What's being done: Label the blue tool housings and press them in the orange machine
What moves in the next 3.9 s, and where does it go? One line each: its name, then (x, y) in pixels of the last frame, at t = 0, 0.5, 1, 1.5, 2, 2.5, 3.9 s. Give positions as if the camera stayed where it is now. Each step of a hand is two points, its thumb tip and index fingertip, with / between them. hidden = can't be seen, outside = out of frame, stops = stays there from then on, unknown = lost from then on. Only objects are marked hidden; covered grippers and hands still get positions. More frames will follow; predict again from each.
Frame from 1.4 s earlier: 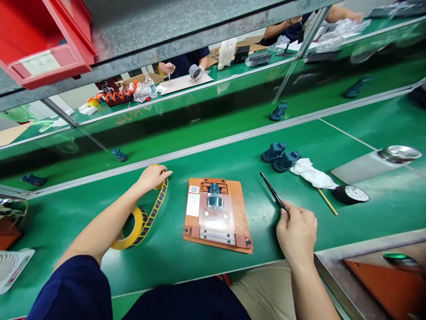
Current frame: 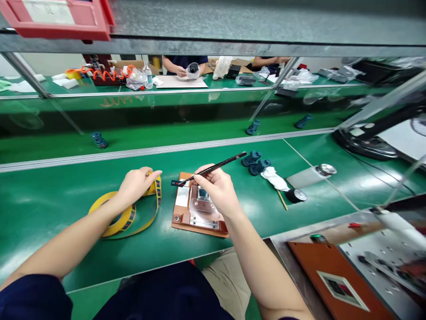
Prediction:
black tweezers: (214, 167) (238, 173) (233, 173) (235, 173) (233, 173) (257, 179) (250, 200)
clear hinged lid of orange jig: (204, 204) (204, 204) (204, 204) (204, 204) (204, 204) (204, 206) (204, 252)
left hand: (159, 172)/(154, 176) (176, 189)/(173, 179) (205, 230)/(211, 212) (205, 229)/(211, 212) (208, 230)/(211, 202) (212, 206)/(209, 179) (198, 245)/(212, 237)
right hand: (194, 175)/(197, 174) (224, 180)/(224, 180) (222, 180)/(221, 180) (221, 181)/(221, 181) (219, 181)/(220, 181) (243, 184)/(243, 181) (210, 194)/(201, 190)

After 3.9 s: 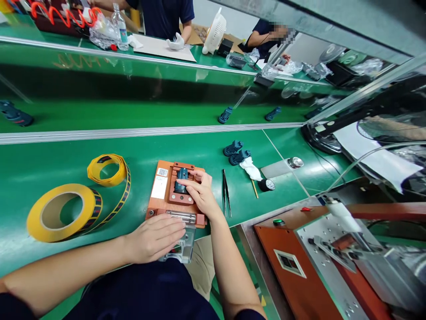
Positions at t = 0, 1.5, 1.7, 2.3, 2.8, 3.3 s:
blue tool housing: (181, 180) (207, 200) (204, 199) (219, 194) (239, 202) (244, 224)
left hand: (172, 241)/(187, 233) (225, 177)/(217, 186) (223, 178)/(215, 189) (229, 178)/(228, 172) (251, 223)/(240, 192) (261, 241)/(256, 228)
right hand: (189, 186)/(180, 182) (228, 197)/(200, 209) (220, 204)/(200, 208) (213, 214)/(228, 189) (233, 220)/(259, 208) (305, 291)/(308, 276)

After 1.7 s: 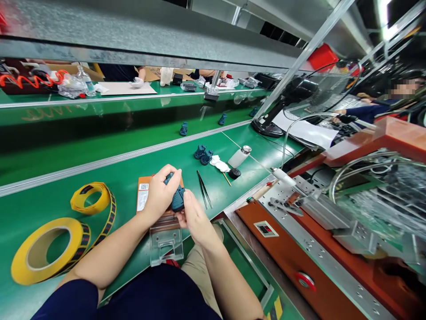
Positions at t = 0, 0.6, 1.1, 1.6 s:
blue tool housing: (176, 194) (188, 187) (205, 189) (220, 208)
left hand: (182, 172)/(180, 182) (184, 170)/(187, 168) (206, 196)/(201, 181) (224, 212)/(222, 205)
right hand: (184, 192)/(175, 202) (184, 202)/(192, 180) (201, 203)/(211, 185) (264, 239)/(264, 227)

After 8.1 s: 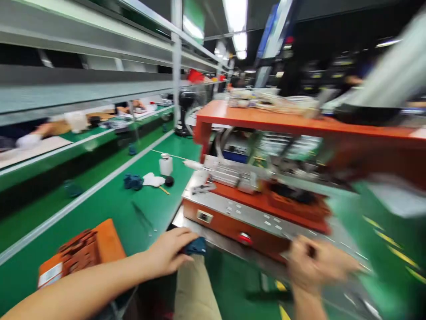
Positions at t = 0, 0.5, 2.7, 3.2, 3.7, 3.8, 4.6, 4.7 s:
blue tool housing: (194, 246) (230, 227) hidden hidden hidden hidden hidden hidden
blue tool housing: hidden (302, 194) outside outside stops
blue tool housing: hidden hidden (33, 212) (33, 212) (51, 198) (54, 194) (76, 255) (75, 257)
left hand: (195, 260)/(203, 240) (232, 238)/(234, 218) outside outside (59, 184)/(62, 185) (55, 183)/(65, 184) outside/(19, 312) outside
right hand: (302, 236)/(297, 243) (301, 201)/(299, 191) unknown

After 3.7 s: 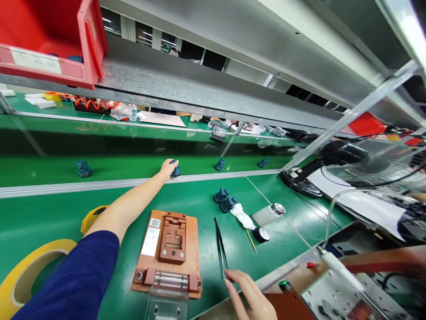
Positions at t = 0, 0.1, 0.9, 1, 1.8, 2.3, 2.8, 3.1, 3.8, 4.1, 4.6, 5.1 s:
blue tool housing: (175, 168) (180, 168) (175, 232) stops
black tweezers: (221, 248) (221, 248) (221, 248) (221, 248) (220, 244) (218, 244) (227, 224) (231, 219) (159, 222) (188, 217) (204, 213) (200, 212)
yellow label roll with loose strip: (47, 267) (47, 267) (47, 267) (47, 267) (47, 267) (72, 264) (60, 270) (60, 274) (54, 307) (60, 282) (58, 276) (52, 276)
left hand: (180, 159)/(179, 160) (182, 158)/(183, 162) (148, 254)/(149, 251) (146, 308)/(151, 300) (149, 247)/(143, 237) (82, 261)/(80, 244) (126, 197)/(118, 201) (115, 204)/(115, 195) (116, 247)/(114, 245) (128, 216)/(122, 222) (132, 214)/(125, 200) (170, 293)/(177, 267)
right hand: (230, 284)/(225, 274) (225, 268)/(220, 262) (168, 256)/(170, 215) (168, 257)/(171, 217) (220, 251)/(222, 241) (219, 253)/(220, 244) (227, 243)/(230, 236) (223, 227)/(214, 223) (142, 230)/(146, 224) (169, 222)/(170, 220) (192, 219)/(191, 219) (190, 219)/(190, 219)

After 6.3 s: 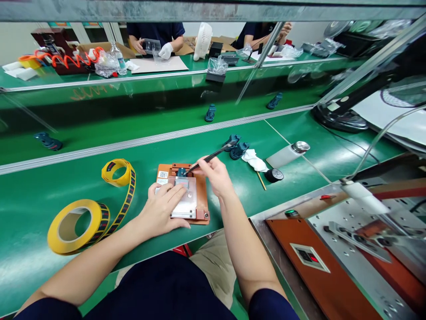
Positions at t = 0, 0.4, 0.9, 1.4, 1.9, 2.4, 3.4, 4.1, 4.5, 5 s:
blue tool housing: (181, 178) (181, 178) (181, 178) (181, 178) (180, 179) (197, 182) (185, 191) (209, 185) (204, 184) (209, 181)
black tweezers: (209, 157) (219, 173) (232, 195) stops
clear hinged lid of orange jig: (183, 197) (180, 222) (181, 242) (181, 241) (179, 244) stops
left hand: (189, 223)/(188, 189) (183, 231)/(186, 223) (178, 245)/(189, 241) (176, 248)/(190, 245) (175, 214)/(183, 210) (196, 173)/(196, 159) (192, 172)/(190, 179) (203, 175)/(204, 164) (212, 190)/(204, 165) (199, 172)/(202, 160)
right hand: (201, 160)/(200, 161) (222, 182)/(219, 178) (190, 195)/(180, 191) (188, 190)/(179, 187) (176, 192)/(186, 183) (198, 189)/(197, 189) (191, 192)/(183, 198) (198, 196)/(216, 176) (206, 199)/(211, 179) (195, 198)/(214, 178)

